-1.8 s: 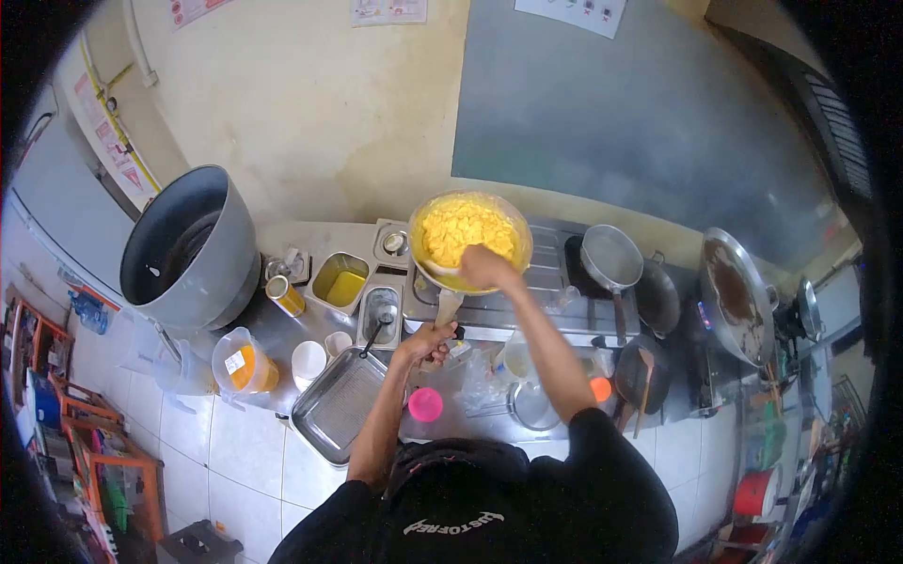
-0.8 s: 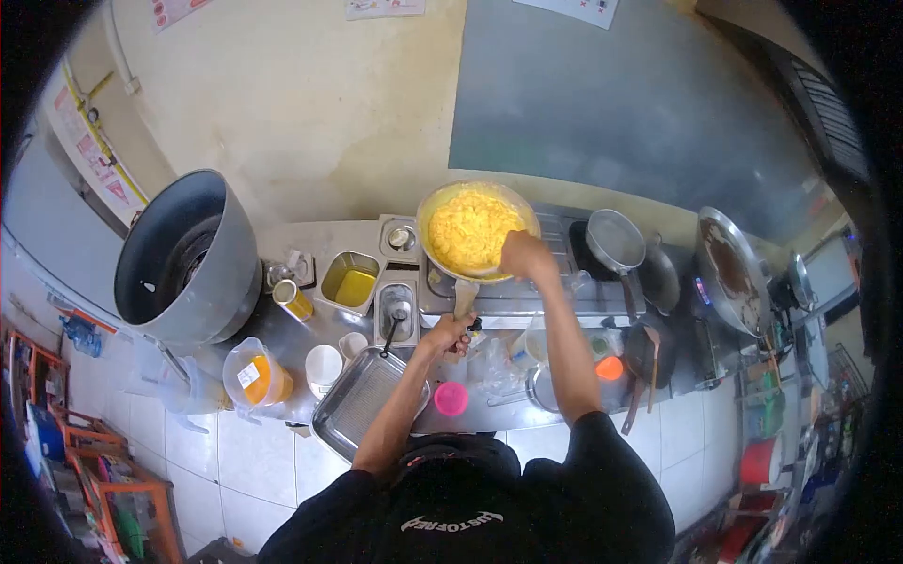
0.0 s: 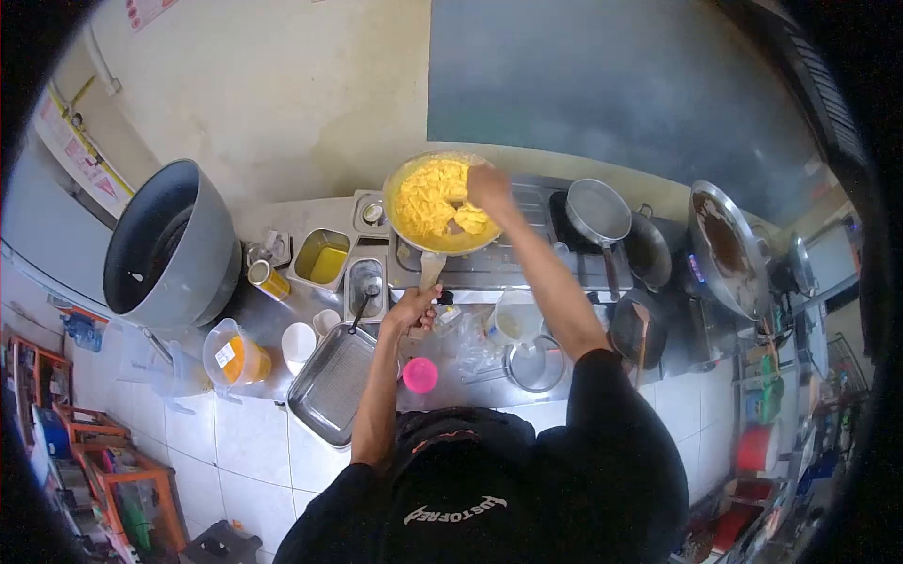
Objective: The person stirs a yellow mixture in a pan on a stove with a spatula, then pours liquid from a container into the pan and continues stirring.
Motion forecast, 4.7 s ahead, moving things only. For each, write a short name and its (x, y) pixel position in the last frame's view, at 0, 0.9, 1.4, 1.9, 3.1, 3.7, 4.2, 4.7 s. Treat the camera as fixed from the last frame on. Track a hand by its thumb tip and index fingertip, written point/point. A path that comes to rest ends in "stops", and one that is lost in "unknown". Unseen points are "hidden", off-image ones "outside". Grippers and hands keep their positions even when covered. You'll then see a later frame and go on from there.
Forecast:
pale spatula: (460, 200) (438, 228) (459, 179) (458, 175) (475, 233) (476, 210) (477, 195) (444, 199)
right hand: (473, 184)/(475, 183) (469, 225)/(477, 227) (463, 195)/(477, 194) (485, 182)/(486, 184) (489, 208)/(494, 208) (475, 195)/(478, 195) (497, 197)/(496, 192) (452, 204)/(454, 201)

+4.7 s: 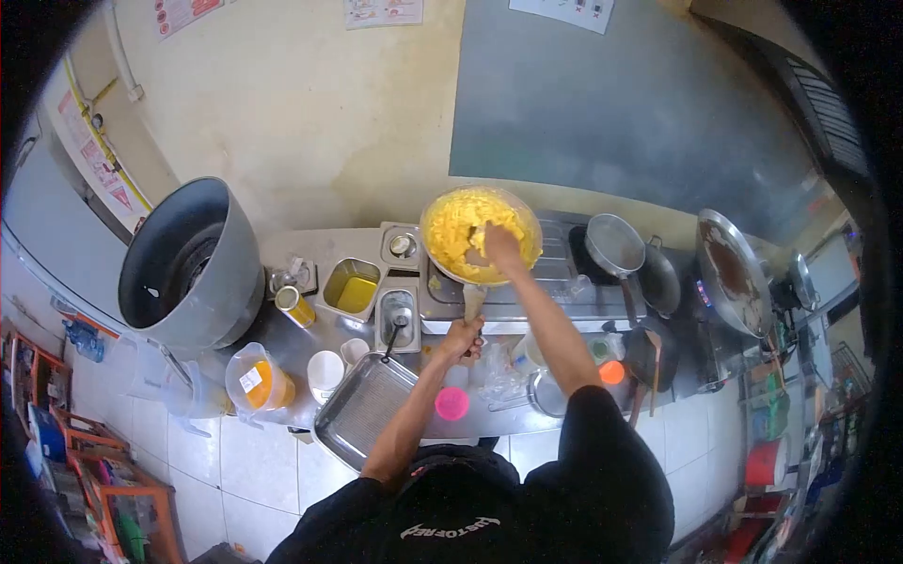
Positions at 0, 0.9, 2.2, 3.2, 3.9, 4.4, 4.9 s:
pale spatula: (481, 234) (485, 230) (482, 254) (515, 240) (476, 224) (470, 217) (487, 237)
right hand: (489, 239)/(490, 236) (506, 242)/(510, 242) (494, 262)/(498, 258) (533, 249)/(536, 245) (508, 225)/(511, 220) (502, 214)/(502, 210) (502, 247)/(504, 244)

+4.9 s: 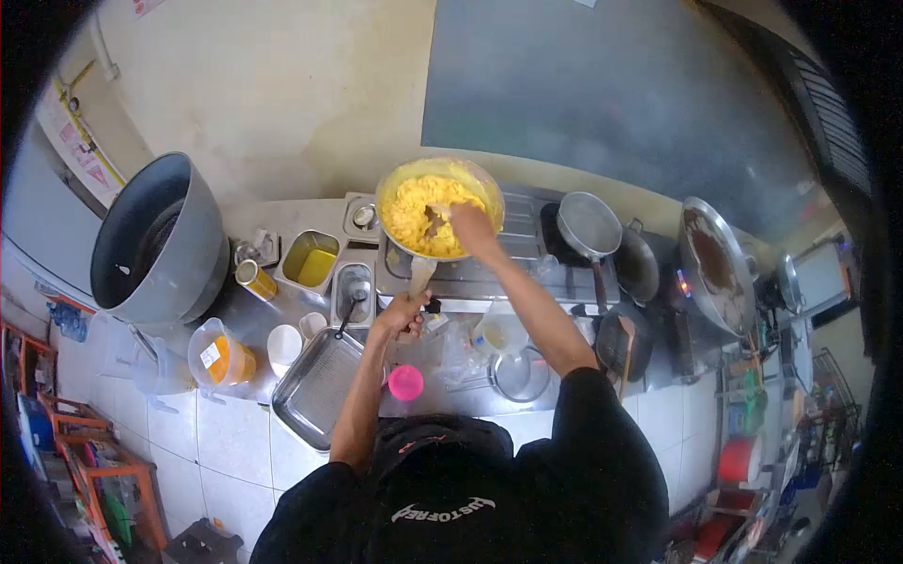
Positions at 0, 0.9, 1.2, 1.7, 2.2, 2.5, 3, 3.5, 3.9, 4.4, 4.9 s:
pale spatula: (443, 211) (427, 232) (441, 216) (473, 220) (411, 194) (426, 245) (454, 223) (467, 243) (465, 223) (460, 229) (441, 179)
right hand: (459, 222)/(462, 219) (446, 238)/(451, 234) (453, 228)/(454, 228) (496, 219)/(496, 217) (421, 209)/(426, 210) (444, 232)/(449, 232) (473, 220)/(474, 217) (477, 226)/(479, 224) (477, 207)/(482, 207) (472, 203)/(475, 201) (468, 189)/(468, 189)

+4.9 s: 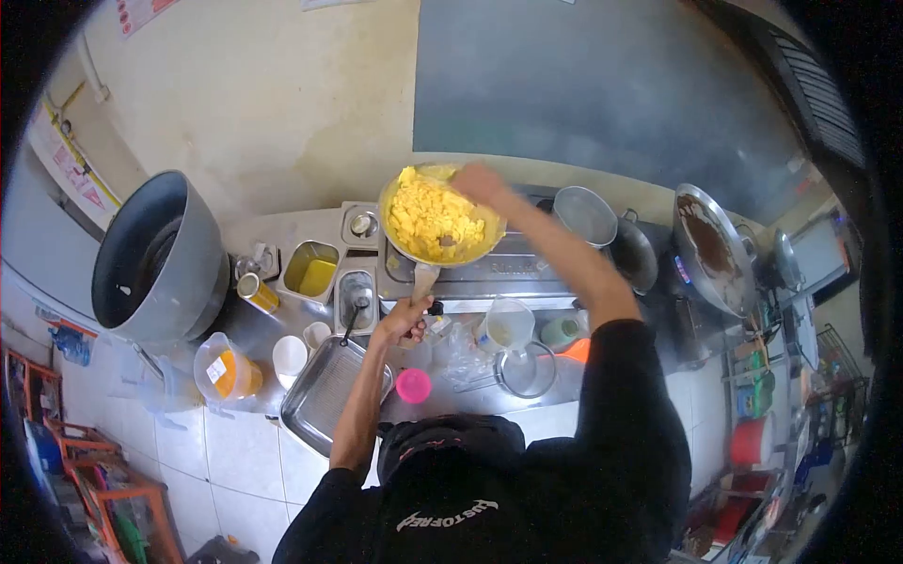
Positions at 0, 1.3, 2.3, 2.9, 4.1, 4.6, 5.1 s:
pale spatula: (436, 182) (446, 237) (470, 259) (456, 243) (447, 247) (467, 243) (478, 232)
right hand: (463, 190)/(463, 190) (466, 254)/(469, 253) (493, 249)/(495, 249) (469, 256)/(471, 256) (477, 246)/(479, 239) (491, 235)/(498, 234) (496, 224)/(500, 224)

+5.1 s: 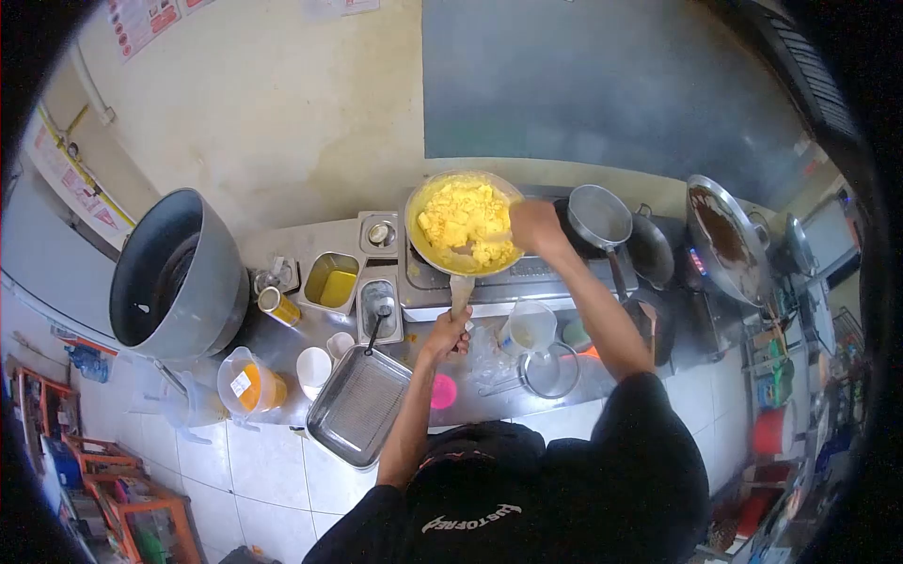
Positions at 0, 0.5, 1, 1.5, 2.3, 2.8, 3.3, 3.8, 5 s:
pale spatula: (498, 237) (521, 230) (455, 194) (475, 214) (464, 229) (441, 214) (468, 217) (475, 224) (464, 193)
right hand: (515, 228)/(519, 228) (530, 219)/(529, 215) (471, 215)/(470, 214) (500, 224)/(501, 224) (479, 230)/(481, 230) (464, 226)/(463, 227) (483, 231)/(487, 232) (498, 235)/(500, 236) (482, 215)/(487, 210)

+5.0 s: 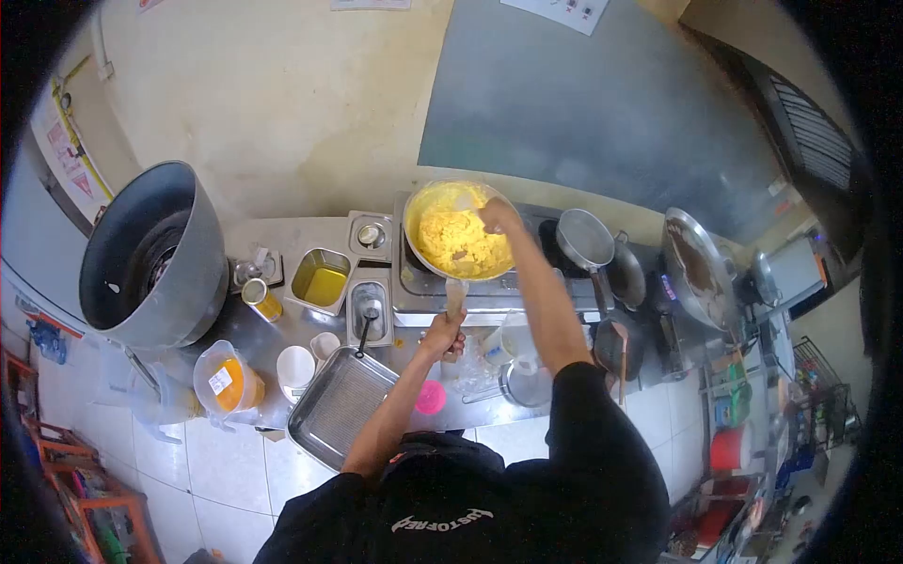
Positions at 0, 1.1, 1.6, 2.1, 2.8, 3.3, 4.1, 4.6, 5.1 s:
frying pan of scrambled eggs: (463, 231) (484, 231) (474, 232) (471, 232) (488, 232) (484, 231) (483, 226) (484, 228) (474, 231)
pale spatula: (470, 204) (468, 218) (470, 223) (449, 234) (490, 236) (496, 247) (496, 218) (471, 230) (472, 219)
left hand: (465, 310)/(460, 322) (478, 313)/(470, 326) (473, 312)/(466, 325) (468, 311)/(461, 324) (483, 309)/(475, 322) (479, 309)/(473, 323) (472, 306)/(470, 321) stops
right hand: (486, 228)/(489, 223) (497, 221)/(498, 224) (485, 231)/(489, 232) (471, 239)/(478, 239) (503, 250)/(501, 251) (523, 243)/(524, 244) (515, 237)/(516, 235) (482, 242)/(483, 244) (488, 226)/(490, 227)

